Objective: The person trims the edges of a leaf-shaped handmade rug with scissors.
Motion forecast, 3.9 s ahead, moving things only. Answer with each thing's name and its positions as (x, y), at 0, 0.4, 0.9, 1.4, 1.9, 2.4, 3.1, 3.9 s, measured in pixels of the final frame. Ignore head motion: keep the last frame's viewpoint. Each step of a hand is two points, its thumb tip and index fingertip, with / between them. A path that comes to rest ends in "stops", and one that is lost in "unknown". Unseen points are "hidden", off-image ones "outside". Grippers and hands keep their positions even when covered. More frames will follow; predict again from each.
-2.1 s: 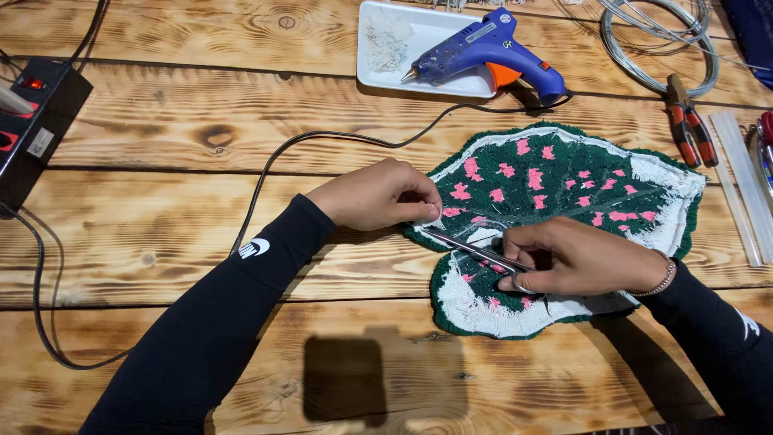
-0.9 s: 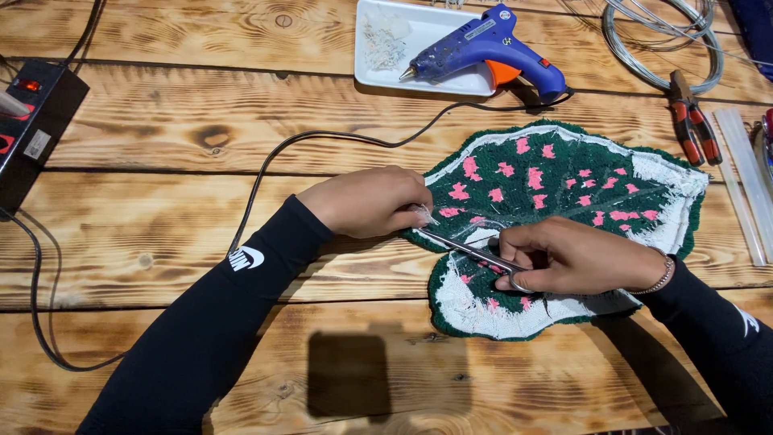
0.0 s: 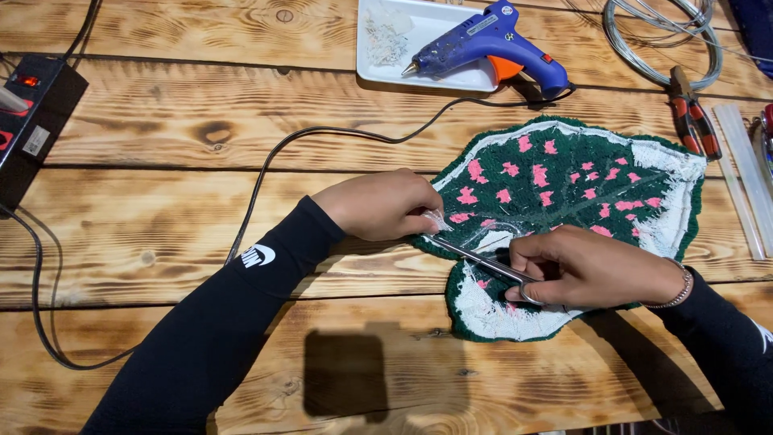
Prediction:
right hand: (513, 297)/(539, 282) (509, 304)/(539, 286) (510, 295)/(543, 283) (505, 302)/(529, 288) (507, 294)/(533, 288) (509, 298)/(536, 287) (506, 294)/(529, 288) (492, 310)/(525, 292)

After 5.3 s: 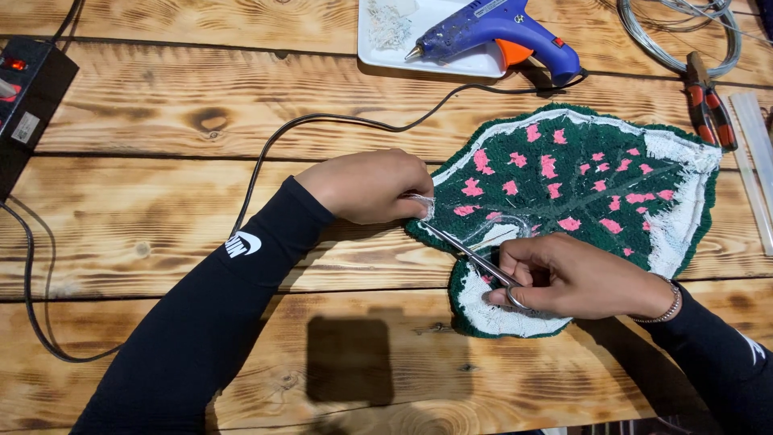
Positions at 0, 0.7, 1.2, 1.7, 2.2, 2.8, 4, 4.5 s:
metal scissors: (484, 265) (484, 262) (506, 265) (528, 216) (511, 215) (518, 205) (475, 258) (462, 253)
green leaf-shaped rug with pink spots: (560, 209) (562, 209) (569, 227) (569, 227) (569, 227) (569, 227) (551, 212) (553, 210)
tuft of white thread scraps: (423, 202) (424, 199) (427, 178) (400, 32) (391, 21) hidden hidden hidden
left hand: (428, 219)/(418, 208) (431, 213)/(423, 201) (436, 191)/(432, 181) (409, 44)/(394, 41) (386, 2)/outside (436, 130)/(425, 122) (407, 199)/(394, 197) (414, 203)/(397, 199)
right hand: (495, 305)/(538, 286) (491, 297)/(521, 284) (513, 305)/(541, 289) (529, 251)/(531, 251) (514, 249)/(516, 242) (515, 245)/(512, 230) (480, 301)/(509, 282) (469, 292)/(485, 282)

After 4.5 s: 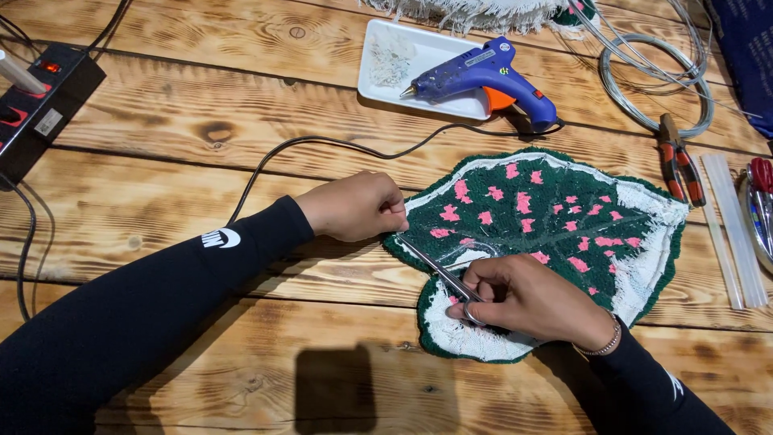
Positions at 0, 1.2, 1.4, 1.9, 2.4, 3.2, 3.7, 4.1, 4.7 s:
metal scissors: (448, 279) (477, 270) (480, 272) (478, 265) (476, 265) (486, 237) (476, 222) (471, 216) (465, 219)
green leaf-shaped rug with pink spots: (533, 244) (533, 254) (533, 254) (533, 254) (533, 254) (530, 264) (528, 262) stops
left hand: (406, 230)/(391, 226) (398, 76)/(383, 87) (395, 47)/(379, 55) (393, 47)/(378, 45) (409, 163)/(407, 163) (402, 210)/(408, 203) (407, 207)/(412, 187) (407, 206)/(414, 187) (402, 203)/(413, 179)
right hand: (452, 317)/(468, 309) (484, 313)/(493, 308) (487, 310)/(489, 306) (488, 302)/(482, 299) (488, 301)/(479, 299) (492, 273)/(519, 252) (493, 261)/(512, 239) (491, 251)/(511, 230) (487, 240)/(491, 223)

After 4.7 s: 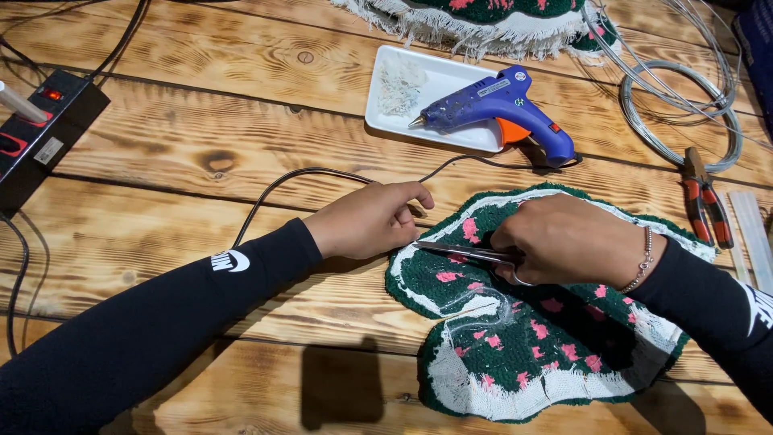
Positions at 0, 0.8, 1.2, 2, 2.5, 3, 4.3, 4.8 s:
metal scissors: (478, 254) (477, 256) (479, 257) (478, 257) (478, 257) (483, 255) (488, 242) (489, 250)
left hand: (413, 236)/(425, 211) (418, 231)/(432, 204) (416, 232)/(437, 199) (412, 233)/(426, 213) (413, 233)/(427, 210) (412, 223)/(426, 195) (387, 287)/(393, 271) (373, 292)/(370, 280)
right hand: (501, 277)/(505, 259) (496, 286)/(508, 268) (501, 283)/(504, 262) (507, 275)/(505, 270) (500, 284)/(510, 266) (505, 281)/(513, 263) (498, 275)/(526, 253) (499, 281)/(530, 265)

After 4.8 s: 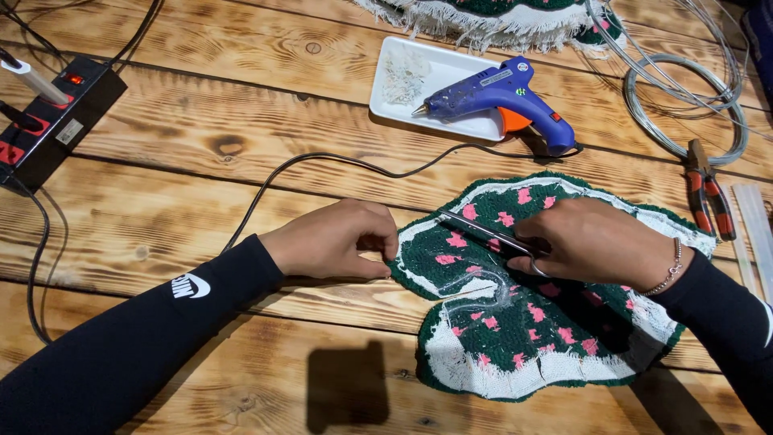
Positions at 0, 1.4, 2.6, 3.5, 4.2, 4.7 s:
metal scissors: (500, 238) (510, 250) (539, 168) (577, 207) (494, 234) (487, 240)
green leaf-shaped rug with pink spots: (541, 283) (550, 279) (529, 262) (519, 303) (516, 308) (519, 310)
left hand: (385, 276)/(382, 265) (424, 288)/(430, 277) (427, 291)/(416, 250) (417, 233)/(403, 219) (417, 225)/(406, 221) (409, 217)/(400, 218)
right hand: (509, 269)/(540, 253) (518, 294)/(546, 278) (551, 200)/(561, 174) (596, 244)/(590, 230) (515, 264)/(518, 240) (507, 278)/(515, 259)

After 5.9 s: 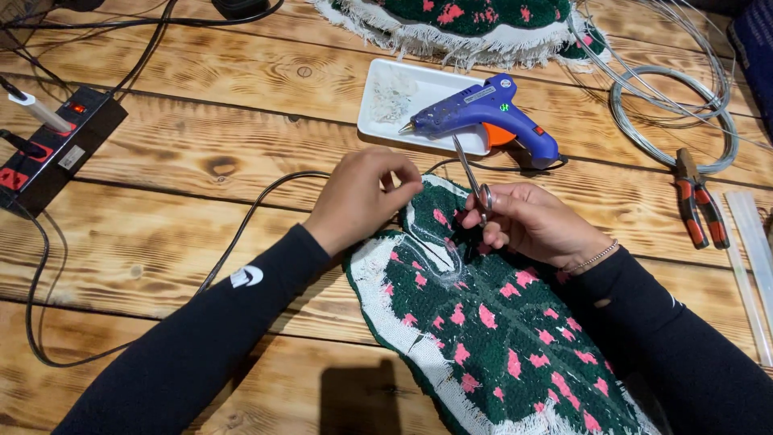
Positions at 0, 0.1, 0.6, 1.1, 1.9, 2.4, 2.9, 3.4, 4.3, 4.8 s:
metal scissors: (473, 184) (470, 185) (466, 180) (467, 237) (463, 268) (463, 268) (463, 266) (479, 261) (474, 248) (470, 255)
left hand: (421, 185)/(409, 182) (418, 217)/(400, 215) (399, 240)/(398, 226) (402, 228)/(396, 226) (410, 224)/(398, 222) (411, 223)/(402, 221) (410, 221)/(402, 221) (398, 168)/(394, 170) (397, 183)/(381, 183) (394, 252)/(386, 253)
right hand: (490, 196)/(471, 207) (485, 196)/(466, 207) (470, 208)/(459, 195) (467, 275)/(497, 267) (475, 303)/(497, 293) (480, 298)/(513, 290) (477, 296)/(499, 284) (480, 301)/(509, 296) (490, 285)/(496, 282) (496, 287)/(492, 259)

